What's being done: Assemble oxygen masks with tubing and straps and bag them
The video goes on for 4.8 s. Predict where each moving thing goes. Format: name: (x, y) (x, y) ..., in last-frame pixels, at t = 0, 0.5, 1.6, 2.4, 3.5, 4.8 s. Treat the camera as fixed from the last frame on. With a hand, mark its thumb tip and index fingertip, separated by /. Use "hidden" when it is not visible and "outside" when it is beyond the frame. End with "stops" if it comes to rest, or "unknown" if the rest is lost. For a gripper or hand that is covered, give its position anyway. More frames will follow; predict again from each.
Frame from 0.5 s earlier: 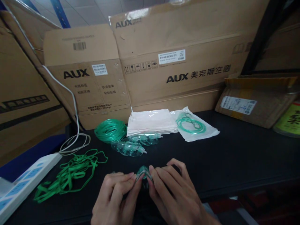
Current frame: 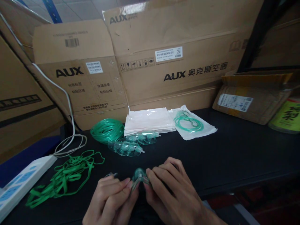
clear green oxygen mask: (139, 177) (140, 178) (140, 174) (152, 172) (165, 157) (183, 151)
green elastic strap: hidden hidden hidden hidden (108, 108) (136, 171)
left hand: (130, 182)/(132, 190) (133, 182)/(132, 189) (134, 177)/(139, 175) (111, 165)/(118, 159) (83, 89)/(82, 89) (169, 176)/(168, 161)
right hand: (148, 181)/(144, 173) (148, 184)/(141, 174) (146, 179)/(139, 169) (152, 163)/(151, 170) (166, 151)/(169, 153) (188, 142)/(186, 146)

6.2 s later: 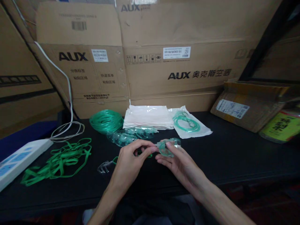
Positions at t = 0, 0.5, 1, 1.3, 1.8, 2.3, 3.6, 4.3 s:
clear green oxygen mask: (168, 148) (169, 149) (169, 150) (168, 151) (165, 152) (165, 154) (162, 154) (155, 153)
green elastic strap: (139, 154) (136, 159) (141, 156) (138, 155) (139, 154) (144, 154) (146, 154) (151, 153)
left hand: (155, 147)/(156, 149) (155, 148)/(156, 148) (155, 152)/(157, 149) (150, 148)/(152, 147) (152, 148)/(155, 148) (154, 150)/(156, 151) (160, 155)/(161, 149) (156, 157)/(158, 151)
right hand: (167, 143)/(162, 143) (166, 144)/(164, 141) (167, 144)/(166, 145) (165, 145)/(164, 145) (166, 144)/(160, 143) (162, 147)/(157, 148) (162, 151)/(162, 155) (169, 148)/(168, 153)

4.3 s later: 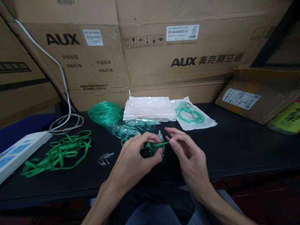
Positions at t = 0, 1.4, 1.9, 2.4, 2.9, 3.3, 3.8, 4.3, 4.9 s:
clear green oxygen mask: (157, 146) (176, 136) (173, 138) (175, 140) (167, 148) (166, 145) (165, 145) (163, 148) (158, 148)
green elastic strap: (152, 145) (144, 143) (153, 142) (163, 138) (149, 147) (151, 146) (151, 145) (146, 149) (151, 151)
left hand: (158, 149)/(160, 143) (142, 147)/(142, 140) (161, 152)/(169, 151) (162, 149)/(166, 150) (158, 146)/(161, 147) (160, 150)/(163, 151) (158, 150)/(161, 151) (160, 150)/(162, 146) (165, 157)/(164, 145)
right hand: (172, 140)/(171, 145) (169, 141)/(169, 131) (169, 138)/(167, 138) (176, 131)/(176, 145) (172, 137)/(170, 151) (170, 135)/(167, 149) (168, 136)/(166, 149) (165, 138)/(162, 149) (165, 149)/(161, 146)

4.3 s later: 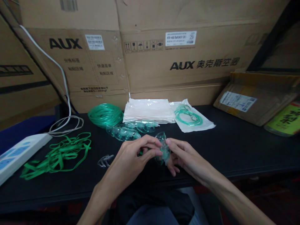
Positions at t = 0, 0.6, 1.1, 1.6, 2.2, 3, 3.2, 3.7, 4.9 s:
clear green oxygen mask: (162, 149) (157, 150) (158, 150) (146, 147) (159, 140) (182, 130) (180, 133) (165, 148) (157, 140)
green elastic strap: (145, 151) (151, 153) (152, 153) (151, 144) (155, 149) (149, 140) (156, 154) (153, 165) (151, 168)
left hand: (159, 152)/(162, 148) (164, 159)/(164, 147) (162, 156)/(163, 148) (151, 147)/(151, 142) (160, 149)/(161, 147) (127, 144)/(130, 140) (134, 148)/(134, 140) (157, 145)/(162, 141) (150, 139)/(152, 139)
right hand: (164, 140)/(162, 151) (165, 151)/(161, 148) (167, 149)/(162, 153) (184, 140)/(181, 144) (159, 158)/(158, 131) (182, 142)/(179, 124) (178, 144)/(175, 126) (163, 160)/(161, 141) (159, 149)/(155, 133)

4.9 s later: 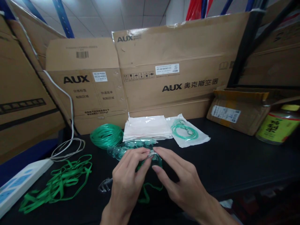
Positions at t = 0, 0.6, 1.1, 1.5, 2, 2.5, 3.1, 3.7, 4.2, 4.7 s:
clear green oxygen mask: (154, 159) (150, 156) (149, 158) (151, 150) (163, 150) (175, 151) (176, 153) (179, 158) (217, 157) (201, 168)
green elastic strap: (149, 187) (146, 187) (148, 182) (145, 168) (153, 169) (158, 172) (158, 172) (160, 175) (236, 184) (208, 199)
coil of green tubing: hidden hidden hidden hidden hidden (109, 136) (106, 128) (86, 103) (168, 165) (165, 174)
left hand: (148, 158)/(150, 159) (146, 156)/(147, 155) (144, 157)/(147, 156) (152, 157)/(146, 142) (148, 154)/(148, 143) (116, 130)/(112, 130) (108, 123)/(106, 121) (88, 88)/(92, 96) (183, 176)/(180, 177) (156, 203)/(158, 182)
right hand: (156, 167)/(151, 152) (156, 160)/(148, 152) (151, 156)/(141, 153) (159, 146)/(154, 137) (162, 145)/(161, 139) (171, 148)/(169, 144) (171, 149)/(169, 144) (173, 152)/(174, 149) (213, 155)/(204, 152) (193, 171)/(185, 166)

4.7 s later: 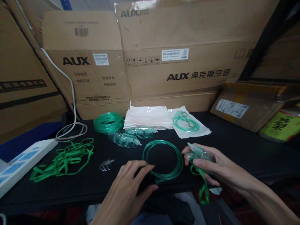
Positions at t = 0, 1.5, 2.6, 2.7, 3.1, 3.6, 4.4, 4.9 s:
clear green oxygen mask: (199, 157) (188, 162) (194, 165) (194, 164) (198, 161) (186, 162) (188, 159) (198, 198)
green elastic strap: (202, 185) (189, 191) (188, 193) (189, 194) (193, 192) (184, 194) (182, 190) (188, 216)
coil of green tubing: (163, 161) (161, 160) (161, 162) (161, 162) (162, 167) (161, 165) (163, 163) (166, 165)
left hand: (152, 184)/(155, 167) (159, 188)/(161, 186) (170, 187)/(173, 180) (169, 189)/(171, 182) (166, 189)/(168, 183) (147, 155)/(150, 154) (151, 156)/(155, 154) (153, 167)/(162, 165)
right hand: (191, 160)/(183, 154) (179, 166)/(174, 159) (186, 167)/(178, 159) (186, 166)/(179, 158) (191, 159)/(182, 155) (177, 164)/(171, 157) (181, 157)/(175, 152) (188, 208)/(176, 187)

